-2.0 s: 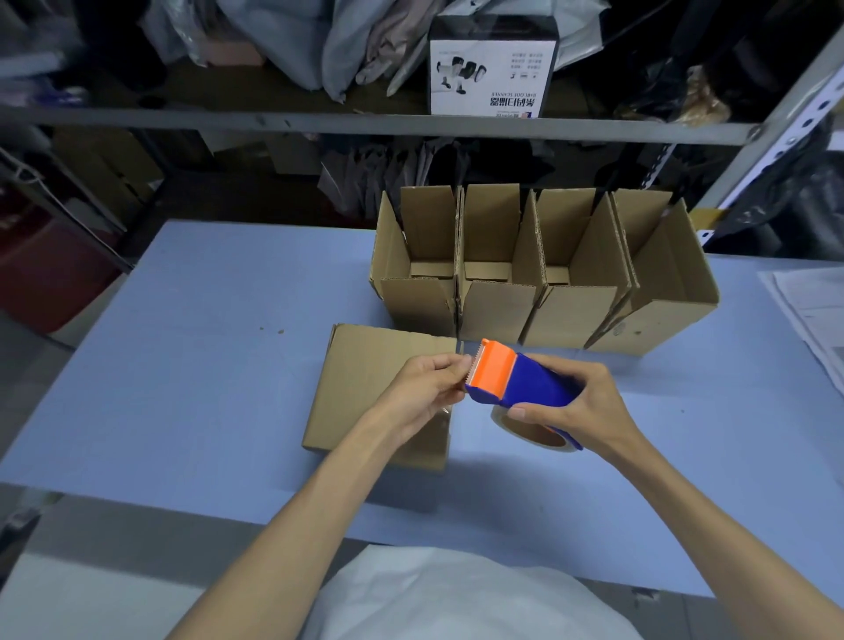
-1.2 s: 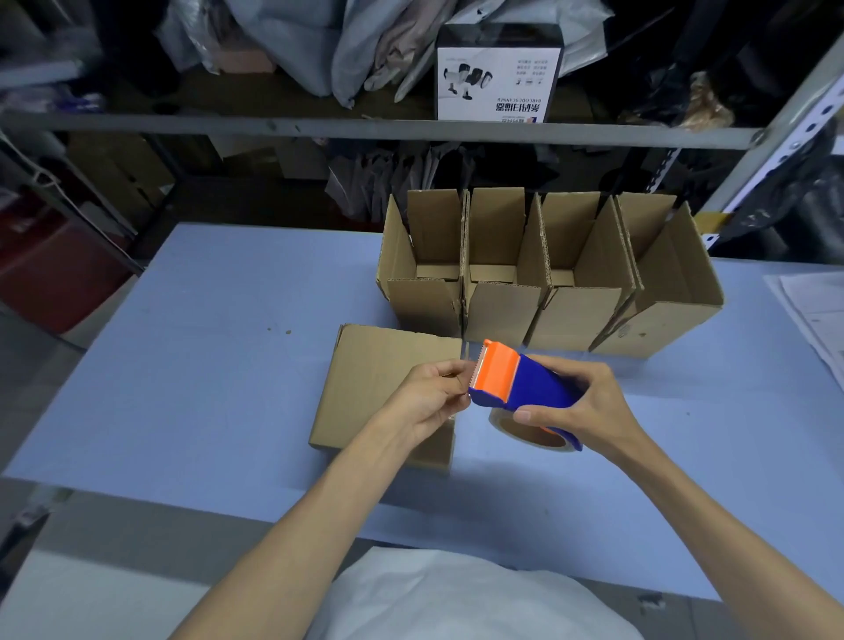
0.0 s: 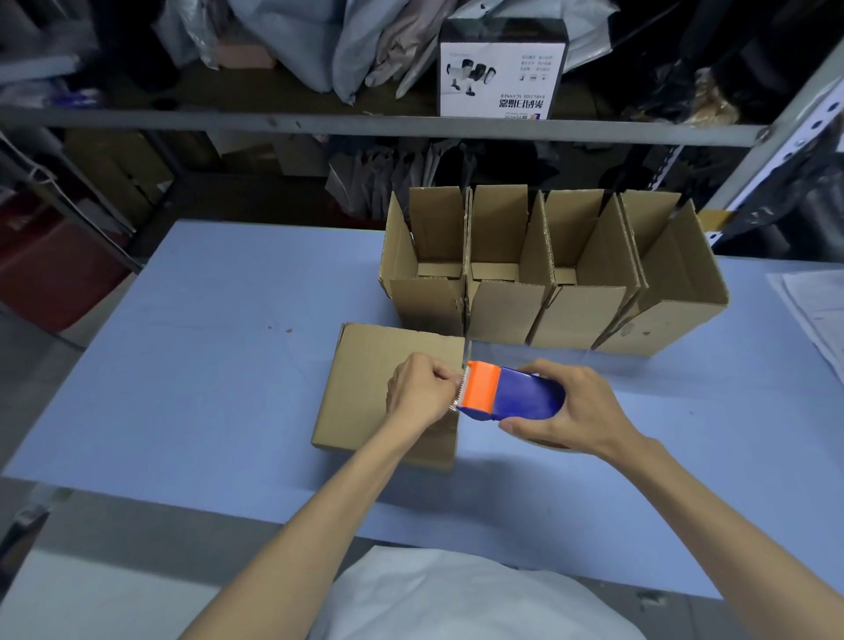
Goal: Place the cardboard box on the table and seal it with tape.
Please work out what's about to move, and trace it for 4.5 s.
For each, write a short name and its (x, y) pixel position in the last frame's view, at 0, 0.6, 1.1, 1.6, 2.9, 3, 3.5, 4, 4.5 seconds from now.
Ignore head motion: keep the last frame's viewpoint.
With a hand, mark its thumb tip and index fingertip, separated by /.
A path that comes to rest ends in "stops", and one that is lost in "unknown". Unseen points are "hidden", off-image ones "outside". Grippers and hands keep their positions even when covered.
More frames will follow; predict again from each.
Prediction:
blue and orange tape dispenser: (514, 396) (560, 395) (557, 390) (549, 388) (502, 393) (505, 360) (538, 369) (533, 372) (551, 394)
brown cardboard box: (386, 393) (386, 393) (394, 393) (391, 392) (382, 398) (382, 396) (385, 403) (422, 377) (440, 396)
left hand: (445, 376)/(457, 387) (420, 370)/(420, 377) (429, 366)/(422, 371) (433, 368)/(413, 347) (450, 395)/(450, 377) (450, 391)/(458, 378) (468, 361)/(464, 337) (439, 334)/(426, 306) (429, 381)/(406, 370)
right hand: (500, 423)/(512, 372) (546, 422)/(554, 381) (539, 413)/(550, 374) (534, 413)/(547, 373) (498, 410)/(512, 392) (494, 398)/(516, 363) (527, 393)/(533, 365) (512, 384)/(536, 357) (454, 387)/(513, 330)

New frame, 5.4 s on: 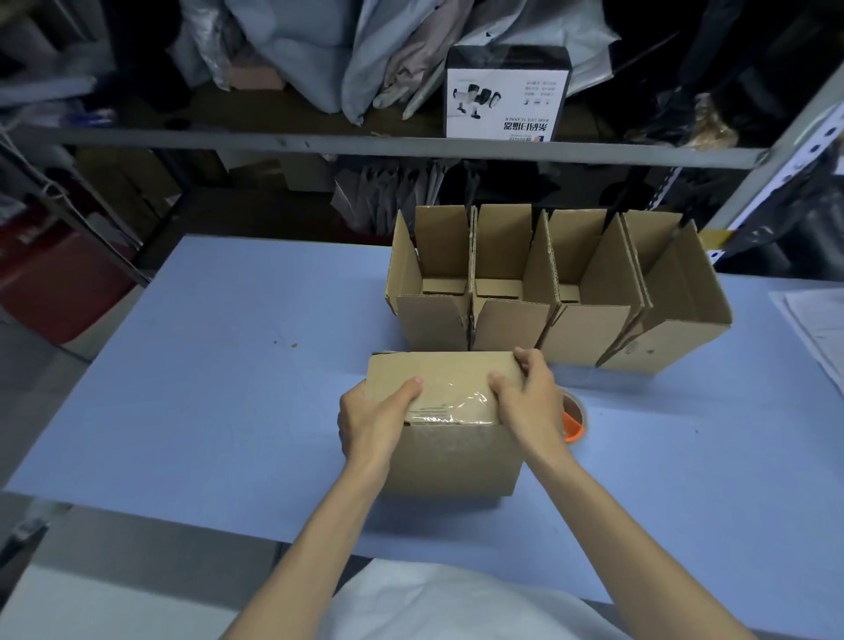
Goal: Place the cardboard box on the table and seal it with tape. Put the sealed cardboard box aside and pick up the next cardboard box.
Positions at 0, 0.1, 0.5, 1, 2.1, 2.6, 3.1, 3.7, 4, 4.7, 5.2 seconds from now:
brown cardboard box: (446, 422) (445, 424) (444, 425) (445, 425) (474, 406) (651, 402) (817, 380) (758, 310) (756, 300) stops
brown cardboard box: (671, 293) (671, 293) (671, 293) (671, 293) (671, 293) (671, 293) (671, 293) (671, 293) (671, 293) (719, 301) outside
left hand: (419, 375)/(407, 386) (415, 371)/(404, 383) (426, 371)/(416, 355) (441, 378)/(423, 388) (415, 362)/(420, 361) (598, 348)/(595, 347) (776, 339)/(775, 342) (771, 298)/(772, 266) (807, 281)/(786, 231) (721, 322)/(743, 297) (843, 291)/(830, 277)
right hand: (487, 369)/(512, 348) (480, 372)/(511, 344) (473, 373)/(481, 338) (448, 395)/(451, 377) (518, 386)/(545, 323) (708, 431)/(752, 347) outside outside outside/(843, 280) (768, 327)/(775, 287) outside

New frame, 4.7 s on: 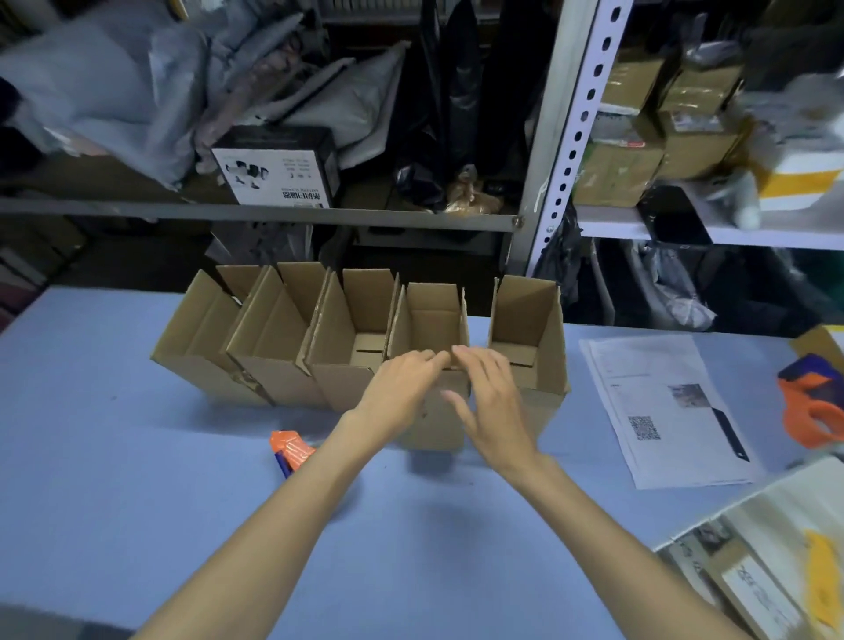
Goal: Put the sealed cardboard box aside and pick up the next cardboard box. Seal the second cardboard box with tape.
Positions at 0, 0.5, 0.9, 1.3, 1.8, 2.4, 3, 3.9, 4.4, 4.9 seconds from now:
blue and orange tape dispenser: (295, 457) (295, 457) (295, 457) (295, 457) (295, 457) (295, 457) (303, 464) (237, 488) (233, 489) (212, 485)
brown cardboard box: (429, 363) (443, 475) (232, 524) (85, 523) (115, 510) (126, 487) (121, 493) (108, 500) stops
left hand: (424, 384)/(445, 360) (372, 374)/(386, 358) (224, 443)/(238, 427) (140, 439)/(167, 409) (188, 442)/(204, 421) (211, 437)/(217, 405) (208, 489)/(194, 429) (197, 452)/(189, 458) (202, 465)/(192, 470) (183, 470)/(181, 474)
right hand: (445, 391)/(455, 353) (436, 375)/(441, 390) (298, 408)/(295, 427) (177, 447)/(172, 445) (188, 465)/(188, 494) (194, 484)/(199, 499) (297, 494)/(315, 468) (238, 529)/(254, 470) (220, 536)/(248, 475) (203, 518)/(231, 479)

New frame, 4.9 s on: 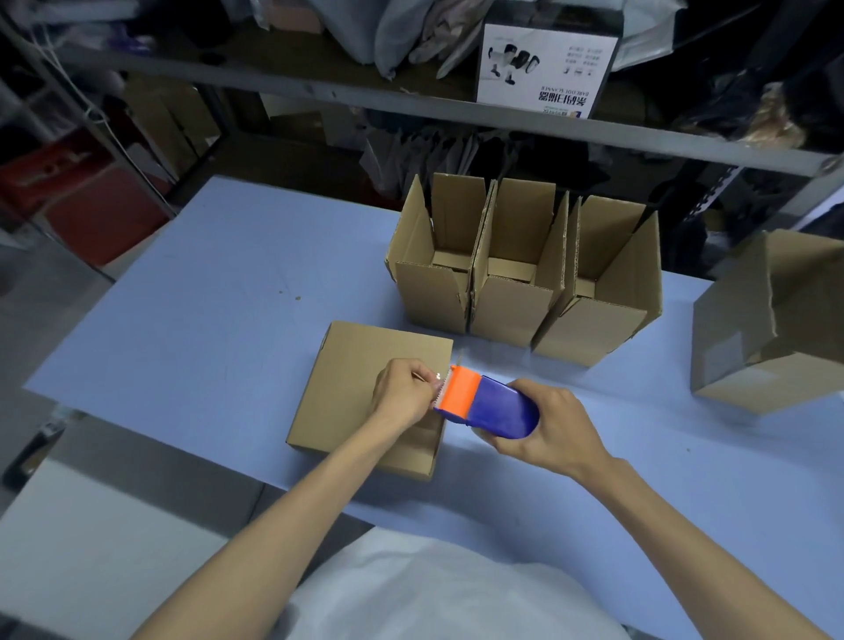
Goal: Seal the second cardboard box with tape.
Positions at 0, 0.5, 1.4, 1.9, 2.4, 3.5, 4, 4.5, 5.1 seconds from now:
blue and orange tape dispenser: (491, 404) (519, 433) (520, 435) (483, 433) (522, 416) (502, 406) (504, 404) (530, 413) (518, 403)
left hand: (433, 382)/(436, 386) (413, 385)/(404, 392) (428, 407)/(390, 395) (428, 416)/(432, 409) (435, 421)/(457, 418) (450, 375)/(447, 380) (444, 379)/(445, 381) (423, 374)/(421, 375) (429, 379)/(426, 377)
right hand: (482, 435)/(502, 402) (507, 468)/(525, 425) (517, 463)/(521, 422) (481, 456)/(499, 430) (514, 443)/(528, 407) (489, 446)/(503, 379) (491, 443)/(502, 379) (524, 446)/(530, 398) (510, 431)/(522, 387)

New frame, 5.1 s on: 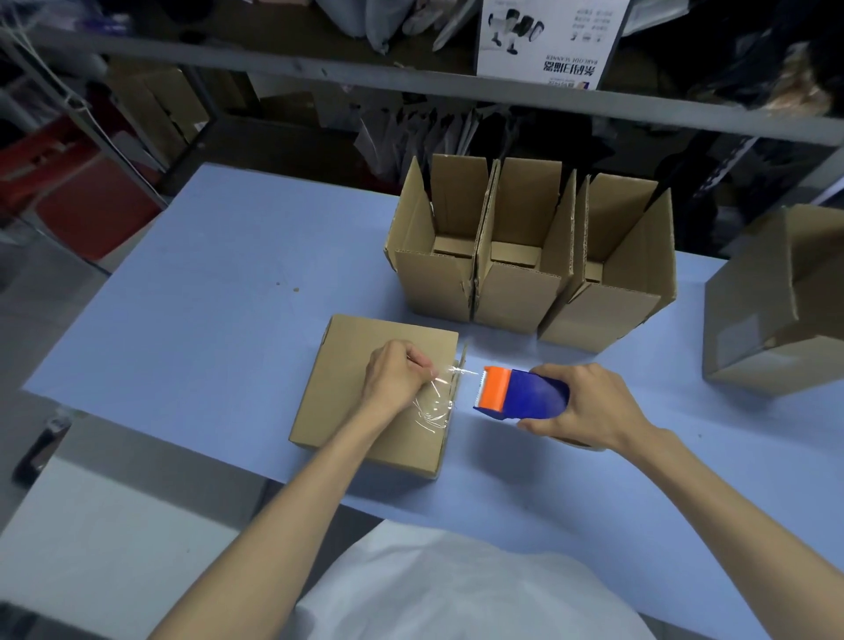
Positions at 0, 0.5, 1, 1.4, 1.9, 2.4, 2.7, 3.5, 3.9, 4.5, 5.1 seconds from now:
blue and orange tape dispenser: (526, 395) (517, 396) (509, 402) (528, 356) (542, 371) (578, 393) stops
brown cardboard box: (377, 393) (377, 394) (377, 394) (377, 395) (383, 396) (463, 391) (457, 397) (454, 385) stops
left hand: (433, 372)/(430, 370) (434, 371)/(413, 344) (429, 381)/(437, 377) (447, 389)/(461, 388) (466, 359)/(458, 351) (435, 354)/(397, 328) (440, 364)/(386, 335) (449, 352)/(443, 340) (436, 355)/(433, 335) (436, 359)/(433, 337) (423, 344)/(423, 357)
right hand: (518, 424)/(529, 378) (509, 422)/(522, 379) (502, 412)/(516, 389) (526, 382)/(542, 338) (529, 401)/(542, 359) (479, 380)/(552, 325) (475, 376)/(538, 321) (470, 351)/(472, 346) (465, 377)/(469, 332) (446, 391)/(468, 330) (454, 353)/(458, 338)

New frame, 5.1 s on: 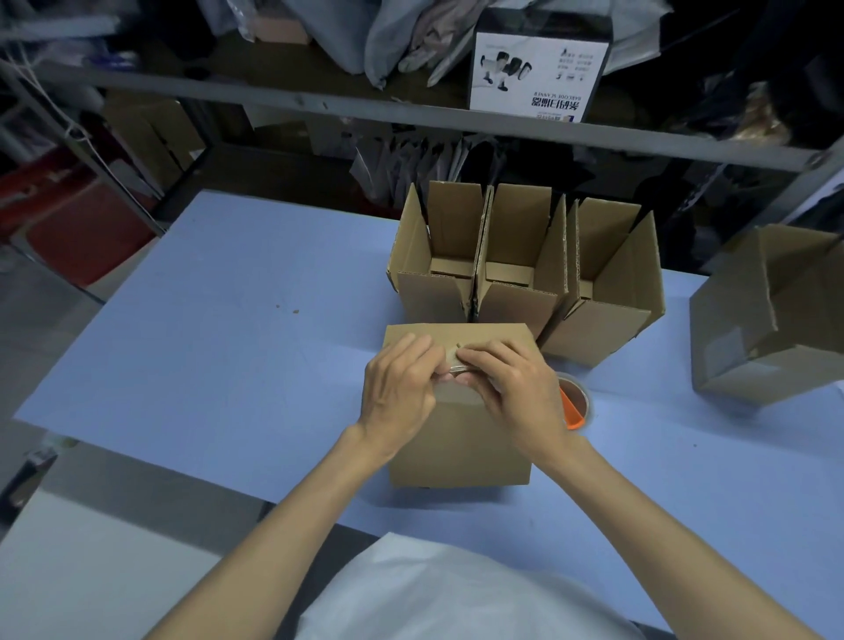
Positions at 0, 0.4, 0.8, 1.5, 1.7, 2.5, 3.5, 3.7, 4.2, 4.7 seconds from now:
blue and orange tape dispenser: (571, 402) (571, 402) (571, 402) (571, 402) (571, 402) (571, 402) (542, 389) (541, 381) (548, 394) (546, 413)
brown cardboard box: (460, 404) (469, 413) (441, 409) (438, 435) (436, 422) (421, 440) (402, 410) (399, 409) (405, 416) (405, 416)
left hand: (431, 361)/(431, 374) (463, 354)/(452, 311) (425, 357)/(419, 362) (451, 428)/(429, 400) (450, 401)/(427, 386) (449, 357)/(452, 355) (470, 432)/(455, 362) (468, 407)/(447, 352) (501, 352)/(514, 354) (489, 380)/(495, 382)
right hand: (460, 369)/(463, 355) (486, 340)/(483, 332) (460, 380)/(478, 325) (476, 357)/(473, 382) (471, 353)/(468, 339) (460, 388)/(463, 371) (534, 420)/(555, 393) (546, 417)/(555, 385) (555, 442)/(567, 398) (532, 450)/(552, 401)

